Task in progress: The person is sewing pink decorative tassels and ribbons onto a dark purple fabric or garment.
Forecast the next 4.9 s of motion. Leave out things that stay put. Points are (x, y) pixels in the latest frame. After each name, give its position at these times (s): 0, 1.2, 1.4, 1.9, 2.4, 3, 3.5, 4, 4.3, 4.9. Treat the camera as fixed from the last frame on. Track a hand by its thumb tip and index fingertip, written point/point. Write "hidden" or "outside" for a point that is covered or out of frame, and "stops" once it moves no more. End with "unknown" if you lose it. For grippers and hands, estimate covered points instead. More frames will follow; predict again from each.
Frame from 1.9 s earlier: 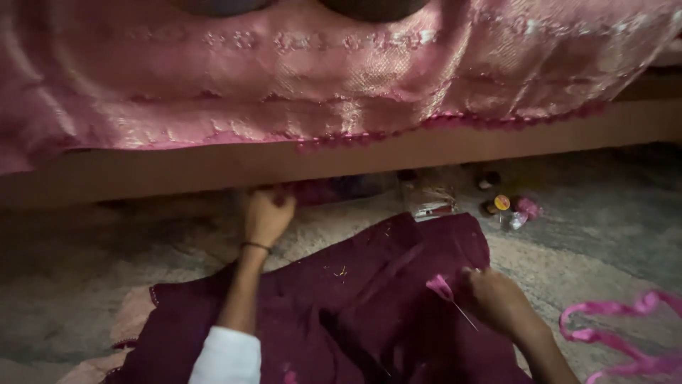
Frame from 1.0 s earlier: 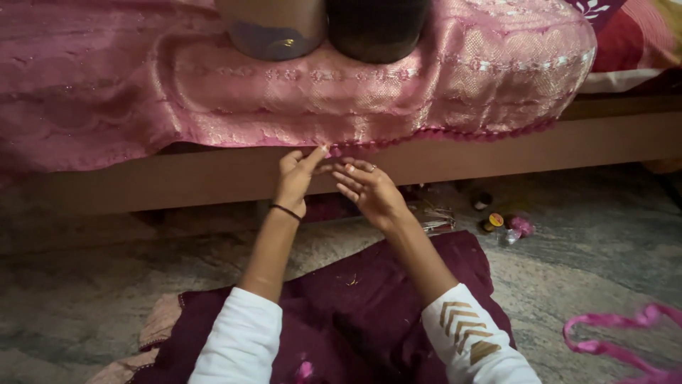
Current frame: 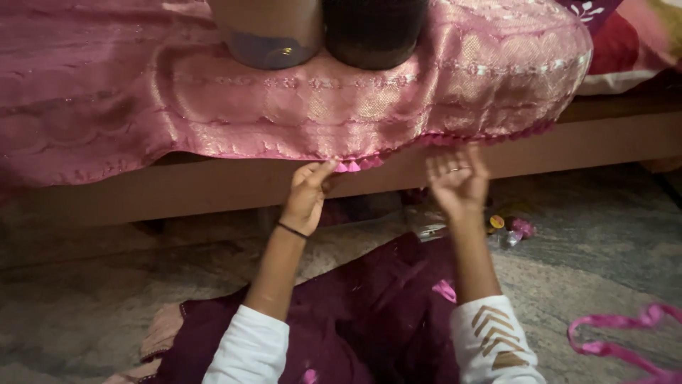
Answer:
pink silk saree with gold pattern: (318, 105) (317, 98) (318, 97) (315, 98) (312, 101) (308, 97) (307, 101) (304, 107) (310, 114) (302, 121)
left hand: (331, 163)/(337, 165) (326, 155)/(341, 150) (357, 159)/(362, 157) (359, 158)/(363, 155) (370, 164)/(369, 159) (385, 159)/(391, 160) (385, 161)/(390, 162) (355, 226)/(362, 215) (318, 234)/(330, 225) (265, 293)/(275, 280)
right hand: (469, 147)/(456, 146) (543, 129)/(532, 120) (540, 129)/(529, 122) (538, 129)/(526, 120) (537, 131)/(529, 124) (541, 129)/(531, 120) (537, 136)/(528, 134) (535, 153)/(541, 150) (578, 111)/(581, 111) (483, 215)/(484, 215)

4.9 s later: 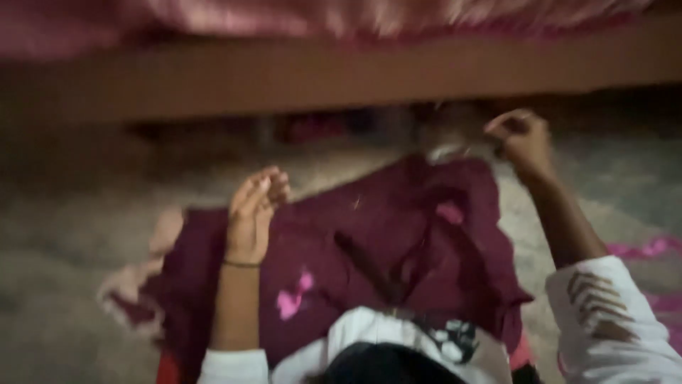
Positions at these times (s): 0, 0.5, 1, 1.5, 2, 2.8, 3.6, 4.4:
pink thread tassel: (294, 297) (294, 297) (294, 284) (365, 205) (376, 177) (386, 178) (380, 179) (366, 157)
left hand: (264, 184)/(275, 175) (199, 244)/(210, 233) (248, 223)/(255, 213) (345, 192)/(354, 188) (360, 169)/(365, 165) (373, 175)/(381, 162) (371, 173)/(372, 170) (346, 148)/(353, 150)
right hand: (491, 135)/(491, 135) (330, 313)/(312, 305) (312, 292)/(313, 289) (387, 197)/(388, 191) (385, 161)/(390, 159) (388, 151)/(391, 149) (392, 134)/(394, 134) (393, 122)/(399, 118)

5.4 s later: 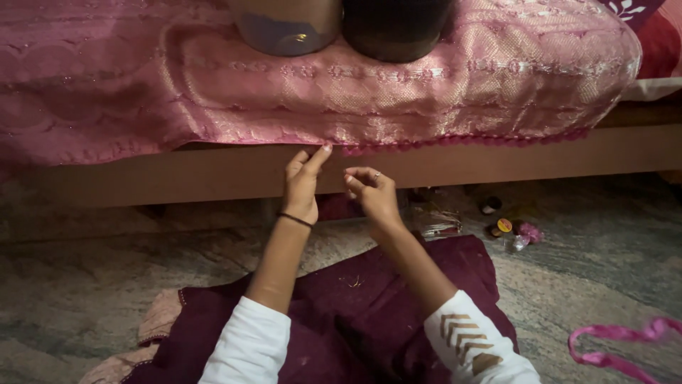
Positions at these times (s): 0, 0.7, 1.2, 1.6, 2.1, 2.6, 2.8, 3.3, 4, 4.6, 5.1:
pink silk saree with gold pattern: (336, 94) (340, 93) (341, 94) (343, 93) (346, 92) (348, 85) (347, 95) stops
pink thread tassel: hidden (347, 185) (342, 195) (342, 188) (340, 194) (350, 184) (354, 180) (366, 169) (354, 168) (349, 153) (349, 153)
sewing needle: hidden hidden (340, 145) (341, 138) hidden hidden hidden hidden hidden hidden (459, 367)
left hand: (325, 149)/(325, 154) (333, 156)/(335, 161) (331, 158)/(335, 160) (335, 156)/(337, 156) (340, 157)/(341, 157) (350, 154)/(360, 144) (350, 159)/(362, 150) (350, 161)/(362, 158) (342, 157)/(348, 148) (326, 191)/(335, 158) (320, 184)/(325, 169)
right hand: (347, 178)/(345, 173) (348, 169)/(348, 172) (347, 167)/(347, 160) (371, 158)/(370, 152) (348, 139)/(347, 130) (363, 131)/(355, 126) (362, 133)/(355, 129) (371, 119)/(365, 122) (385, 159)/(383, 157) (453, 342)/(462, 339) (473, 315)/(468, 308)

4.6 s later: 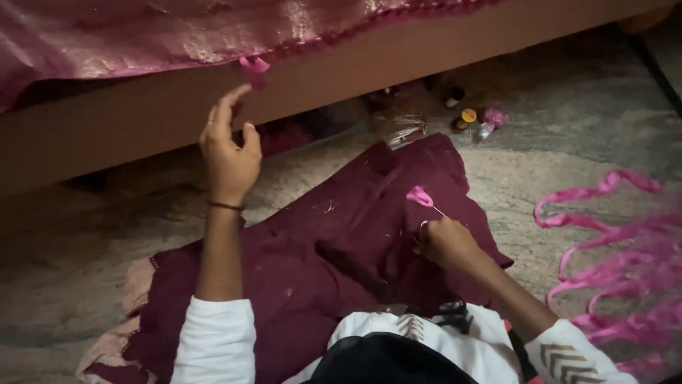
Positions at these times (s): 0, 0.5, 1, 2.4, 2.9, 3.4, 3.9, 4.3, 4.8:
pink silk saree with gold pattern: (234, 23) (234, 23) (234, 23) (234, 23) (234, 23) (234, 23) (234, 23) outside outside
pink thread tassel: (255, 69) (255, 69) (255, 69) (255, 69) (255, 69) (255, 69) (255, 69) (251, 78) (242, 79)
pink thread tassel: (420, 196) (423, 200) (366, 175) (341, 165) (335, 159) (328, 158) (339, 161) (345, 162) (329, 116)
sewing needle: (440, 212) hidden hidden (354, 111) (352, 110) (354, 114) hidden hidden hidden
left hand: (247, 125)/(243, 83) (236, 119)/(236, 99) (348, 162)/(361, 153) (310, 150)/(310, 148) (319, 151)/(332, 146) (308, 145)/(328, 148) (221, 67)/(212, 64) (249, 66)/(251, 89) (261, 96)/(260, 93)
right hand: (420, 249)/(429, 244) (437, 220)/(432, 215) (380, 150)/(379, 144) (342, 138)/(347, 135) (341, 137)/(344, 136) (344, 140)/(342, 137) (343, 146)/(342, 146) (347, 145)/(344, 139) (296, 98)/(289, 89)

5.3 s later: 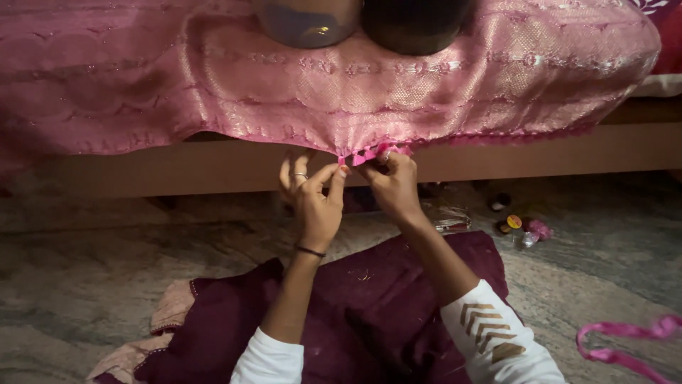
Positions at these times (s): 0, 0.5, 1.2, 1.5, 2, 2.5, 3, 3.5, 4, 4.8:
pink silk saree with gold pattern: (352, 91) (352, 88) (358, 93) (354, 92) (346, 95) (349, 91) (346, 93) (343, 88) (349, 85) (336, 142)
pink thread tassel: (392, 151) (389, 138) (359, 164) (353, 171) (347, 171) (344, 175) (337, 168) (343, 178) (344, 162) (334, 174)
left hand: (344, 171)/(343, 167) (343, 173)/(339, 166) (355, 174)/(363, 176) (346, 171)/(348, 168) (342, 173)/(345, 170) (336, 175)/(346, 179) (324, 163)/(334, 161) (342, 161)/(348, 167) (339, 167)/(338, 163) (331, 155)/(339, 154)
right hand: (358, 163)/(359, 159) (349, 153)/(348, 146) (382, 124)/(376, 125) (376, 178)/(369, 174) (458, 310)/(460, 306) (374, 184)/(377, 173) (343, 171)/(334, 173) (351, 181)/(348, 171) (343, 177)/(334, 173) (386, 379)/(383, 348)

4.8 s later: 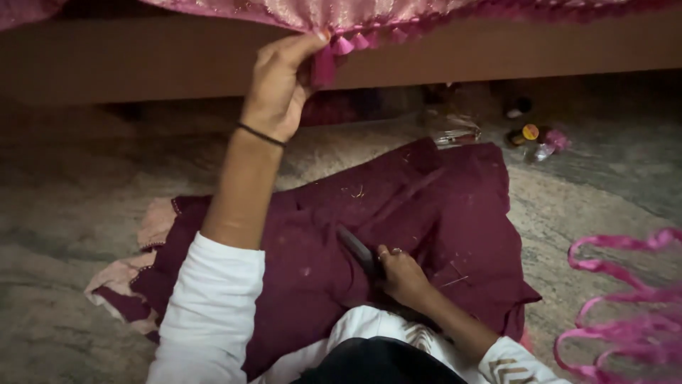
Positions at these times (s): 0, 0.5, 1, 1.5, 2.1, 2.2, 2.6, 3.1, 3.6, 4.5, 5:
pink silk saree with gold pattern: (320, 11) outside outside outside outside outside outside outside outside outside outside
pink thread tassel: (323, 64) (333, 73) (334, 70) (337, 66) (334, 72) (339, 74) (341, 76) (340, 61) (346, 54) (337, 44) (341, 44)
black comb: (364, 256) (377, 158) (384, 60) (388, 75) (386, 81) (380, 87) (360, 237) (363, 243) (363, 243) hidden hidden
left hand: (317, 38)/(328, 36) (327, 44)/(340, 48) (330, 41)/(341, 43) (329, 40)/(337, 43) (335, 45)/(342, 66) (335, 46)/(341, 62) (337, 51)/(351, 62) (337, 70)/(341, 80) (343, 51)/(351, 59) (331, 43)/(335, 35) (330, 45)/(333, 40)
right hand: (380, 284)/(378, 258) (403, 181)/(392, 156) (402, 82)/(381, 57) (406, 95)/(401, 79) (391, 77)/(375, 78) (392, 88)/(378, 89) (380, 201)/(369, 202) (336, 39)/(326, 49) (348, 66)/(335, 73) outside outside

